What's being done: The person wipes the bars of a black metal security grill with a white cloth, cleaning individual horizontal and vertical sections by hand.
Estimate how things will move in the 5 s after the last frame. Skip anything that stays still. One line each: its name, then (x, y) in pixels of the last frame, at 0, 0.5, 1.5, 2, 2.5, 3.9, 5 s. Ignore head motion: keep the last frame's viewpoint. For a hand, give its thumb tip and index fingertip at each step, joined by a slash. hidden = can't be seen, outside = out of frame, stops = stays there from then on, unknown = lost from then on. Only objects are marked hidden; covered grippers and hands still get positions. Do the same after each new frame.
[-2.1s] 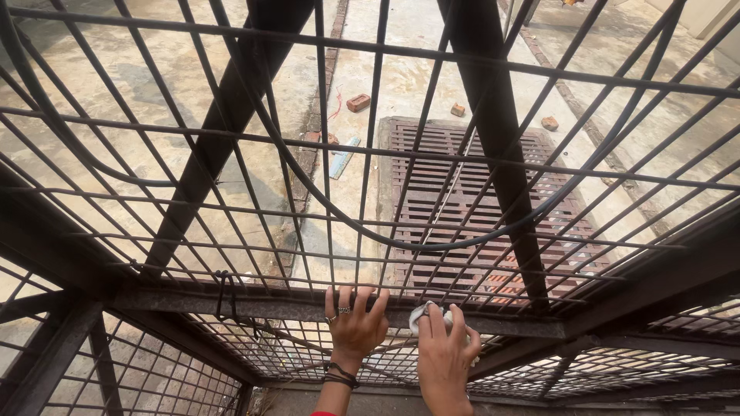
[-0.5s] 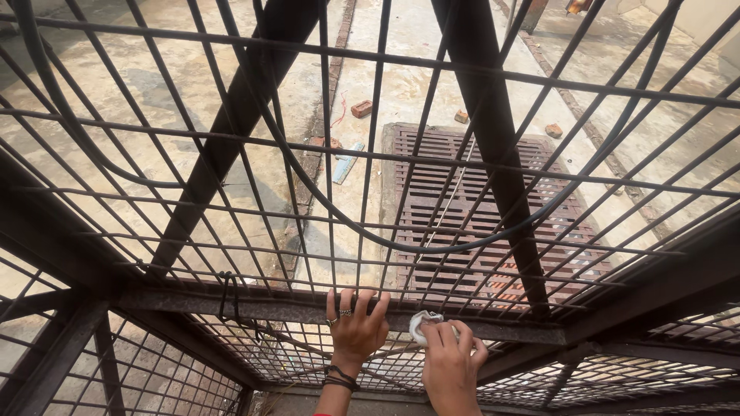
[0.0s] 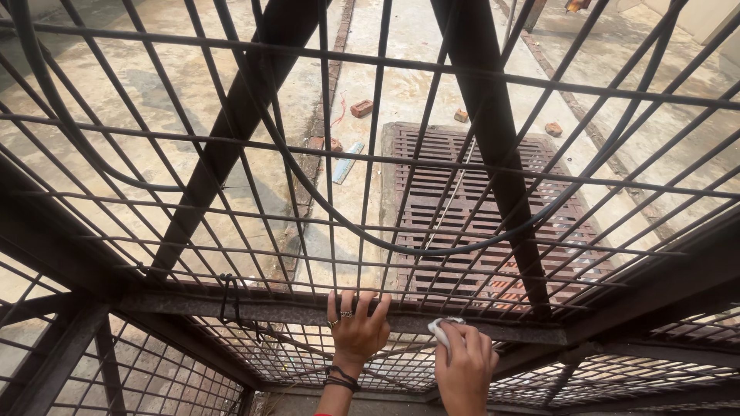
white cloth: (443, 330) (409, 324) (416, 325) (479, 326) (479, 330) (401, 352) (463, 334)
right hand: (439, 342)/(441, 325) (413, 346)/(407, 324) (412, 345)/(408, 322) (488, 345)/(480, 327) (449, 351)/(447, 335) (406, 353)/(407, 324) (468, 340)/(485, 334)

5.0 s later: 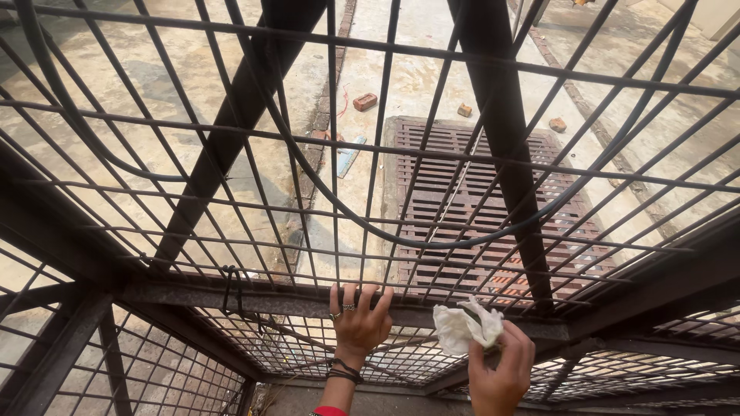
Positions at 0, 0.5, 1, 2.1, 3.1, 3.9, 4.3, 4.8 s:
white cloth: (465, 327) (438, 331) (432, 330) (413, 332) (394, 318) (289, 294) (325, 301) (265, 296)
left hand: (382, 307)/(386, 288) (382, 309)/(387, 290) (383, 311)/(388, 290) (385, 307)/(387, 289) (397, 350)/(388, 314) (300, 309)/(285, 290) (326, 331)/(330, 306) (267, 311)/(265, 301)
right hand: (470, 333)/(487, 327) (425, 347)/(419, 316) (425, 345)/(424, 325) (406, 348)/(392, 321) (397, 321)/(397, 303) (416, 317)/(433, 293) stops

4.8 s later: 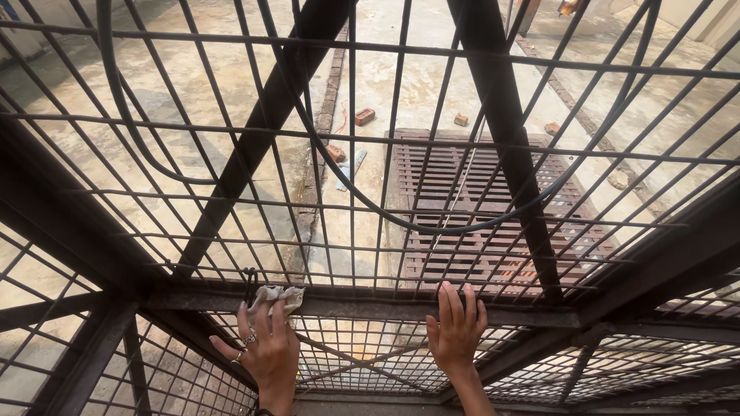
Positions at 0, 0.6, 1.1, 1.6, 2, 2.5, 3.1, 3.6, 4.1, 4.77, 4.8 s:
white cloth: (277, 300) (224, 305) (229, 300) (227, 307) (259, 308) (389, 315) (513, 322) (497, 314) (485, 318) (417, 310) (424, 311)
left hand: (280, 315)/(278, 304) (226, 322)/(218, 303) (257, 325)/(246, 302) (237, 327)/(217, 303) (280, 322)/(271, 303) (414, 334)/(407, 309) (386, 327)/(374, 306) (374, 319)/(372, 310) (376, 314)/(374, 311) (372, 315)/(370, 314) (371, 315)/(369, 314)
right hand: (429, 314)/(442, 288) (429, 312)/(442, 287) (427, 314)/(440, 287) (428, 314)/(440, 287) (428, 316)/(441, 289) (421, 325)/(445, 287) (526, 332)/(522, 312) (484, 326)/(497, 311) (472, 335)/(484, 317) (403, 331)/(409, 309) (410, 330)/(416, 309)

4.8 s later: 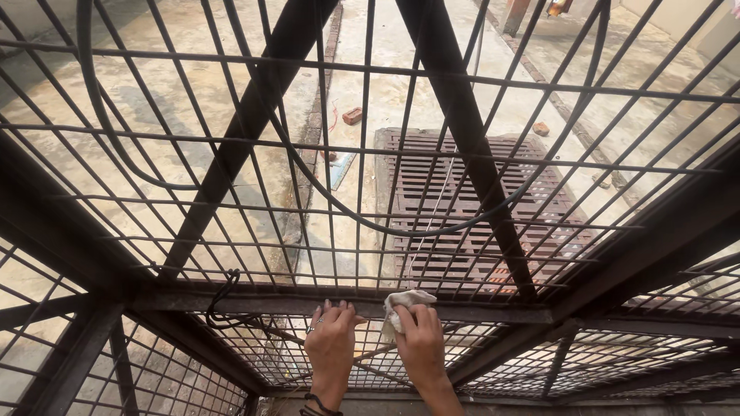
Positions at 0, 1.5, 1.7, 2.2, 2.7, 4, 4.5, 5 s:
white cloth: (406, 309) (439, 319) (509, 321) (417, 321) (458, 251) (388, 278) (385, 278) (374, 266)
left hand: (354, 313)/(352, 312) (362, 316)/(353, 313) (360, 316)/(352, 313) (361, 319)/(352, 313) (372, 314)/(357, 293) (370, 281)/(356, 261) (368, 278)/(346, 263) (373, 279)/(348, 261)
right hand: (392, 328)/(398, 306) (426, 332)/(431, 312) (497, 329)/(504, 311) (402, 341)/(402, 318) (437, 264)/(446, 245) (370, 302)/(369, 273) (364, 295)/(357, 269) (353, 288)/(344, 259)

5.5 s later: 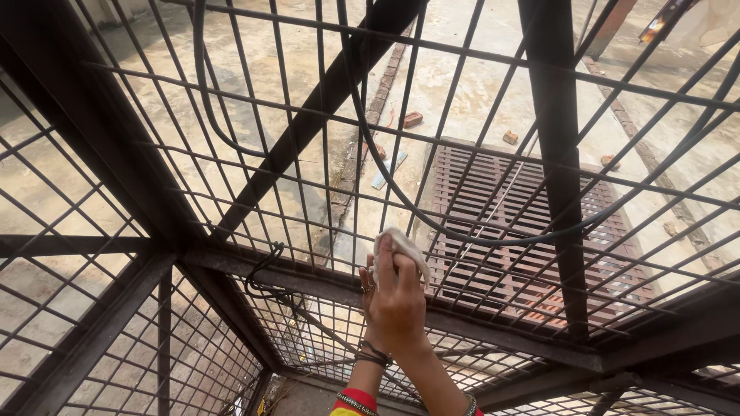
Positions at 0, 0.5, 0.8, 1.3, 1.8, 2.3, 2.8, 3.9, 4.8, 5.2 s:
white cloth: (401, 253) (400, 299) (309, 274) (312, 291) (317, 288) (342, 305) (318, 300) (373, 312) (414, 314) (419, 327)
left hand: (410, 276)/(397, 254) (407, 332)/(389, 295) (326, 298)/(310, 273) (334, 302)/(320, 277) (332, 298)/(326, 285) (353, 316)/(338, 293) (330, 314)/(322, 298) (371, 326)/(375, 312) (421, 337)/(423, 318) (409, 325)/(413, 314)
right hand: (380, 267)/(386, 236) (399, 326)/(394, 293) (520, 313)/(540, 294) (499, 300)/(531, 283) (499, 303)/(515, 283) (496, 303)/(509, 287) (495, 302)/(504, 290) (495, 299)/(501, 291) (441, 342)/(438, 315) (442, 339)/(440, 319)

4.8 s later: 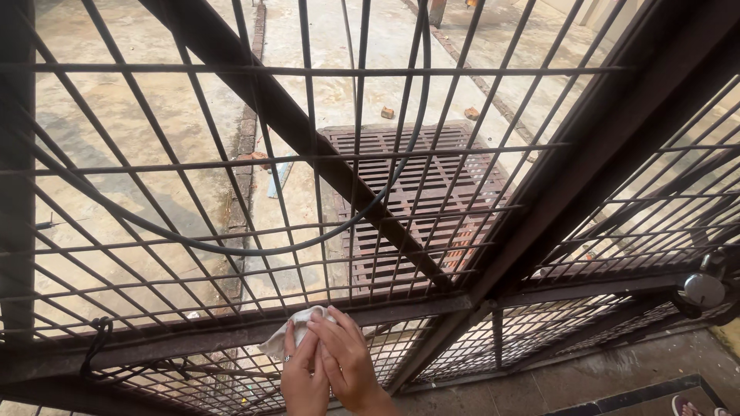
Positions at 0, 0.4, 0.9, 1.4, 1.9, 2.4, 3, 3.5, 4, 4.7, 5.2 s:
white cloth: (301, 329) (308, 341) (424, 317) (344, 329) (435, 318) (303, 366) (457, 247) (509, 265) (466, 243) (504, 247) (439, 312)
left hand: (320, 346)/(319, 327) (299, 342)/(303, 328) (268, 343)/(226, 340) (272, 337)/(227, 341) (271, 334)/(226, 339) (268, 330)/(222, 335) stops
right hand: (324, 351)/(317, 324) (333, 344)/(323, 326) (437, 327)/(445, 308) (343, 353)/(353, 327) (436, 337)/(439, 314) (328, 364)/(315, 345) (437, 264)/(436, 239) (487, 289)/(493, 261) (457, 267)/(456, 243) (481, 269)/(489, 241) (437, 315)/(439, 311)

